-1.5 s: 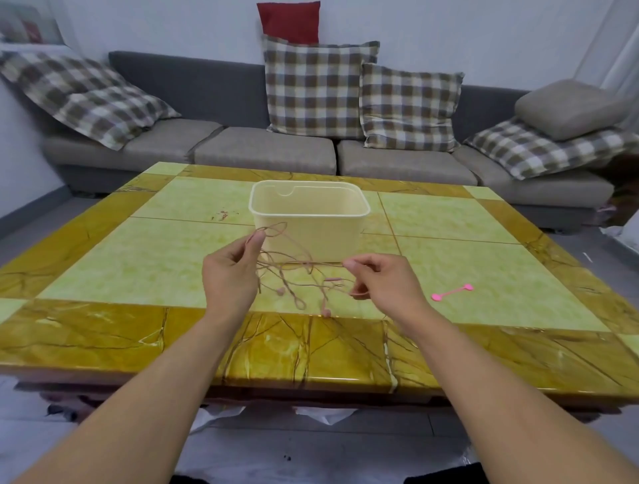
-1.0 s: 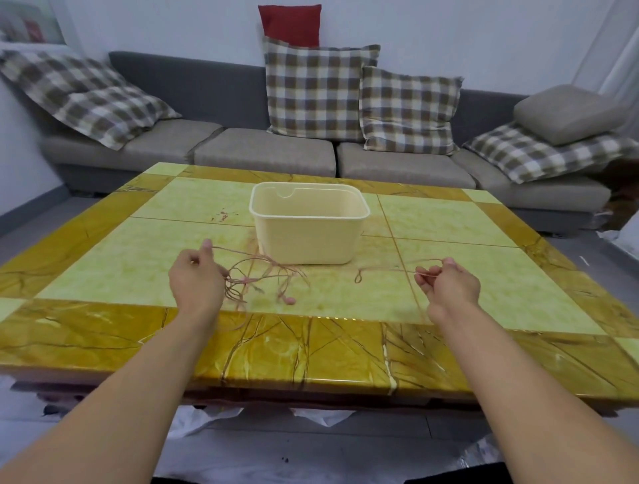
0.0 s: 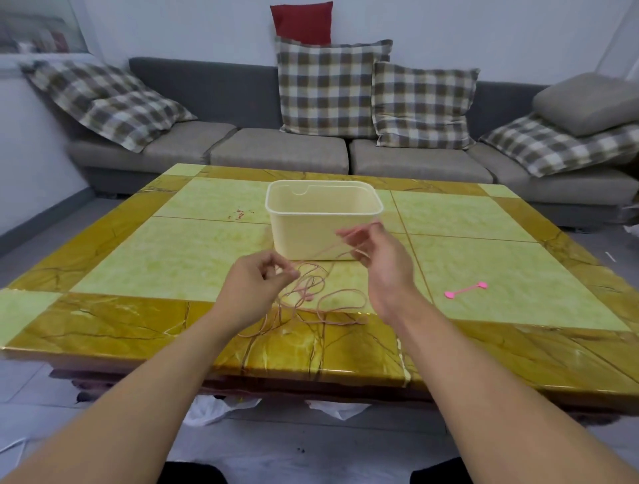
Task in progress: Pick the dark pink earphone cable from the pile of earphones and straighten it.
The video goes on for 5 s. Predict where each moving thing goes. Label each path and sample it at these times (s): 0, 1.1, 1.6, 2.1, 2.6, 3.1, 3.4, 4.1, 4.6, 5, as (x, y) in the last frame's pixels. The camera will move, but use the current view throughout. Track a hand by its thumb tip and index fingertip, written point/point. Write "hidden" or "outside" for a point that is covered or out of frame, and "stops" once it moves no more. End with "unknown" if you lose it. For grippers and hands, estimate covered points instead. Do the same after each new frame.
dark pink earphone cable: (308, 289) (317, 301) (324, 285) (323, 301) (313, 293) (298, 281) (282, 287) (278, 299) (294, 308) (296, 294)
left hand: (297, 269)/(289, 274) (323, 262)/(323, 276) (321, 290)/(317, 295) (333, 285)/(334, 284) (287, 269)/(286, 278) (212, 256)/(217, 253) (213, 237)/(211, 245) (261, 250)/(272, 243) (294, 271)/(305, 276) (276, 301)/(277, 305)
right hand: (375, 221)/(346, 236) (318, 267)/(323, 261) (502, 224)/(498, 217) (332, 290)/(337, 298) (401, 250)/(388, 254) (419, 253)/(416, 259) (420, 252)/(419, 257) (366, 300)/(350, 271) (299, 282)/(311, 287) (352, 235)/(349, 237)

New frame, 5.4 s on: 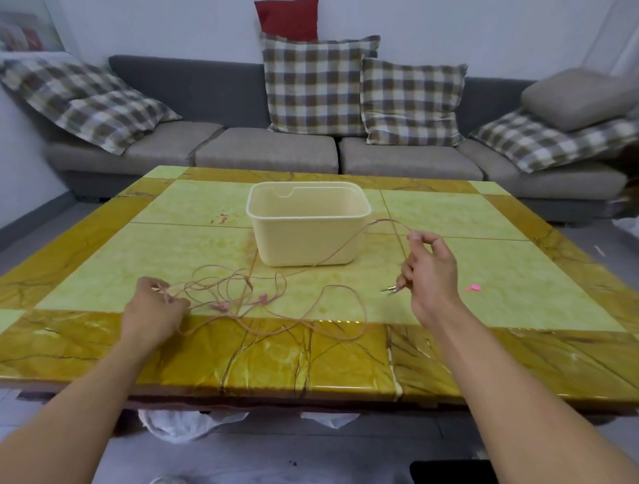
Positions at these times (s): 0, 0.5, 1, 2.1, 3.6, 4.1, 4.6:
dark pink earphone cable: (255, 296) (279, 300) (249, 299) (249, 303) (253, 305) (289, 308) (330, 322)
left hand: (184, 304)/(168, 291) (192, 330)/(213, 261) (324, 272)/(343, 281) (358, 286)/(359, 313) (324, 292)/(347, 326) (288, 249)/(296, 231) (330, 289)/(317, 326)
right hand: (410, 236)/(409, 240) (381, 263)/(378, 263) (359, 284)/(354, 287) (354, 295)/(339, 284) (345, 281)/(348, 284) (307, 310)/(296, 308) (343, 275)/(341, 284)

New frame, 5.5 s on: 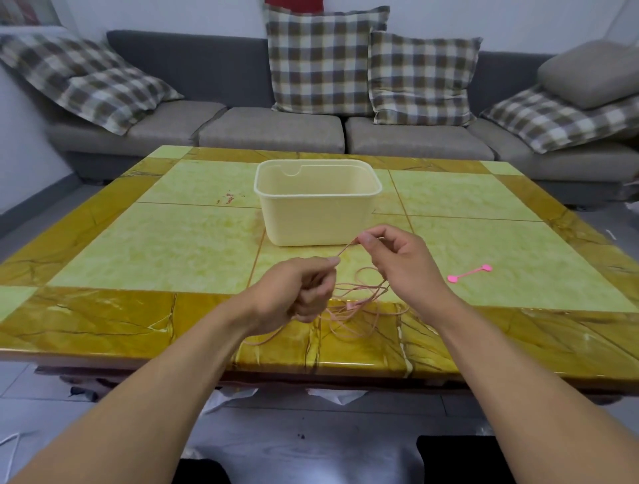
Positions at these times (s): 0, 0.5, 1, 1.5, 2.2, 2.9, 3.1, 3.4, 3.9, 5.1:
dark pink earphone cable: (351, 299) (334, 313) (347, 309) (337, 295) (375, 300) (350, 312) (342, 305) (364, 306) (337, 306) (348, 278)
left hand: (335, 260)/(318, 293) (309, 241)/(324, 249) (340, 234)/(331, 252) (274, 211)/(288, 198) (318, 252)/(298, 282) (225, 234)/(223, 227) (280, 230)/(288, 214) (335, 257)/(334, 292) (256, 205)/(252, 187) (224, 209)/(235, 229)
right hand: (363, 232)/(354, 243) (328, 284)/(328, 294) (343, 260)/(339, 265) (367, 245)/(345, 250) (388, 238)/(380, 242) (344, 303)/(346, 312) (339, 264)/(339, 276) (364, 241)/(355, 249) (348, 271)/(335, 283) (378, 256)/(384, 250)

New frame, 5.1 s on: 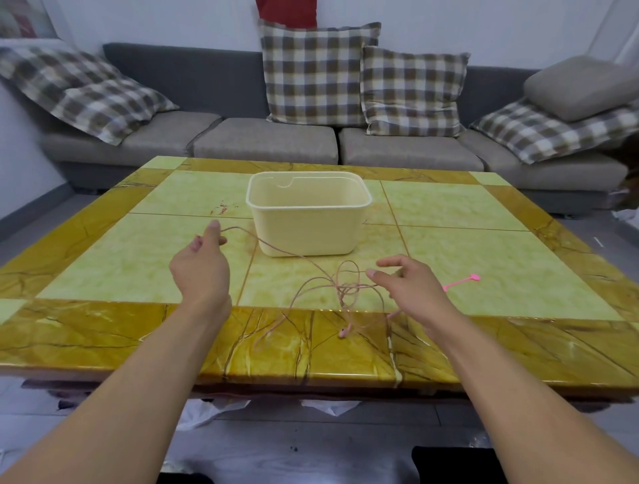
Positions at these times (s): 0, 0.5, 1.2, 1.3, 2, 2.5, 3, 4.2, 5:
dark pink earphone cable: (337, 289) (329, 292) (314, 286) (306, 290) (363, 309) (321, 322) (348, 306) (359, 279) (321, 289)
left hand: (215, 222)/(226, 241) (308, 231)/(297, 257) (305, 236)/(331, 234) (293, 236)/(301, 222) (329, 269)/(340, 314) (259, 219)/(255, 202) (335, 264)/(314, 298) (317, 267)/(288, 292) (132, 245)/(163, 239)
right hand: (367, 267)/(373, 261) (326, 261)/(322, 257) (315, 285)/(312, 303) (310, 295)/(300, 303) (346, 263)/(352, 271) (314, 308)/(305, 319) (353, 254)/(349, 266) (373, 253)/(363, 258) (349, 281)/(359, 302)

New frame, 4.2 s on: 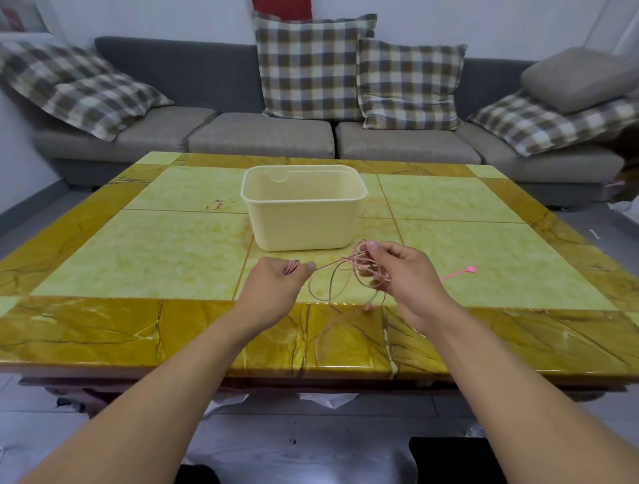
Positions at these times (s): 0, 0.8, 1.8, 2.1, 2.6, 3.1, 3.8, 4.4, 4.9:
dark pink earphone cable: (354, 271) (316, 282) (301, 273) (289, 286) (286, 283) (296, 276) (298, 287) (350, 257) (344, 260)
left hand: (312, 260)/(283, 285) (126, 240)/(157, 234) (252, 235)/(274, 226) (254, 236)/(272, 225) (247, 240)/(263, 222) (212, 267)/(224, 242) (226, 243)/(246, 215) (215, 266)/(228, 252) (180, 271)/(170, 251)
right hand: (368, 245)/(358, 251) (344, 274)/(354, 295) (351, 258)/(342, 269) (392, 255)/(374, 237) (303, 292)/(306, 294) (405, 238)/(395, 241) (302, 297)/(299, 297) (423, 227)/(408, 244) (406, 245)/(391, 246)

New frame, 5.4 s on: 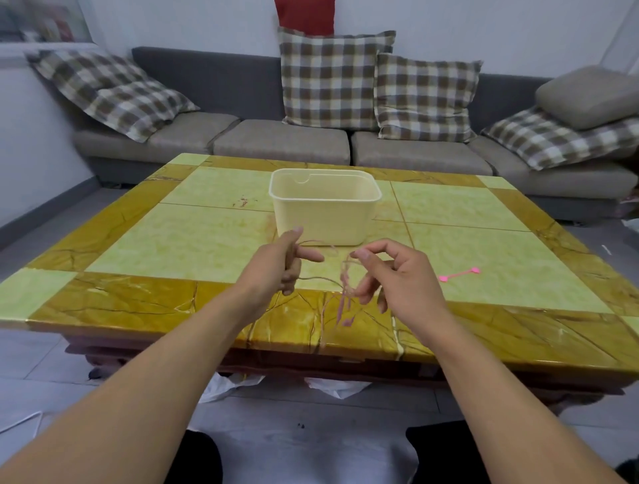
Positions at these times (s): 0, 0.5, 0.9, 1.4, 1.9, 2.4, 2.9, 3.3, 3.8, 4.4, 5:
dark pink earphone cable: (341, 281) (350, 298) (351, 304) (365, 291) (362, 293) (346, 269) (324, 295) (332, 287) (340, 268) (320, 287) (327, 286)
left hand: (297, 227)/(321, 255) (355, 293)/(345, 303) (320, 265)/(322, 273) (356, 274)/(365, 283) (364, 294)/(359, 298) (302, 247)/(300, 256) (312, 248)/(312, 259) (273, 234)/(279, 240) (206, 245)/(218, 253) (252, 232)/(257, 237) (293, 249)/(294, 258)
right hand: (361, 251)/(354, 258) (358, 251)/(353, 257) (379, 265)/(378, 273) (382, 244)/(386, 260) (372, 245)/(372, 254) (404, 259)/(399, 261) (352, 275)/(354, 272) (349, 308)/(352, 309) (424, 247)/(417, 241) (373, 246)/(372, 253) (345, 243)/(329, 247)

